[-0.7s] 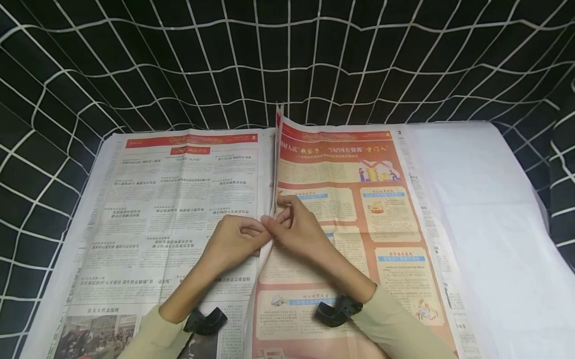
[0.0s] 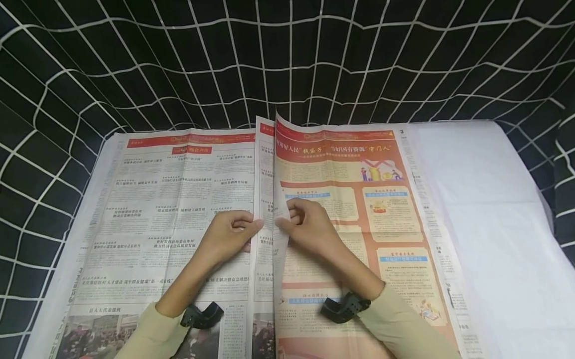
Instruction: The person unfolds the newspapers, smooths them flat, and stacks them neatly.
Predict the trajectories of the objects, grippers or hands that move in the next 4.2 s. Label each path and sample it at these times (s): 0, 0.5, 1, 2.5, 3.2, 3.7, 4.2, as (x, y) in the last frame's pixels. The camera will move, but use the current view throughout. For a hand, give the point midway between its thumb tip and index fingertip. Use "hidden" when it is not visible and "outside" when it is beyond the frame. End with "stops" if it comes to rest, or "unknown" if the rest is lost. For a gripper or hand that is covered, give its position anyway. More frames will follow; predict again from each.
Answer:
newspaper sheet with an orange illustrated page: (346, 239) (328, 242) (313, 241) (325, 244) (309, 241) (294, 240) (280, 238)
left hand: (277, 220) (263, 220) (246, 218) (184, 217) (154, 218) (139, 218) (133, 220)
right hand: (291, 213) (324, 209) (358, 205) (473, 189) (479, 198) (469, 205) (457, 206)

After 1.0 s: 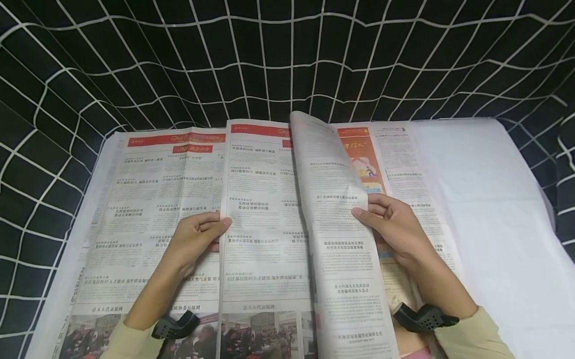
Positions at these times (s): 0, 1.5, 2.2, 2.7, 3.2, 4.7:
newspaper sheet with an orange illustrated page: (314, 239) (327, 243) (311, 239) (296, 239) (281, 237) hidden
left hand: (248, 217) (185, 216) (155, 217) (140, 217) (135, 219) unknown
right hand: (360, 203) (475, 187) (480, 196) (470, 203) (458, 204) unknown

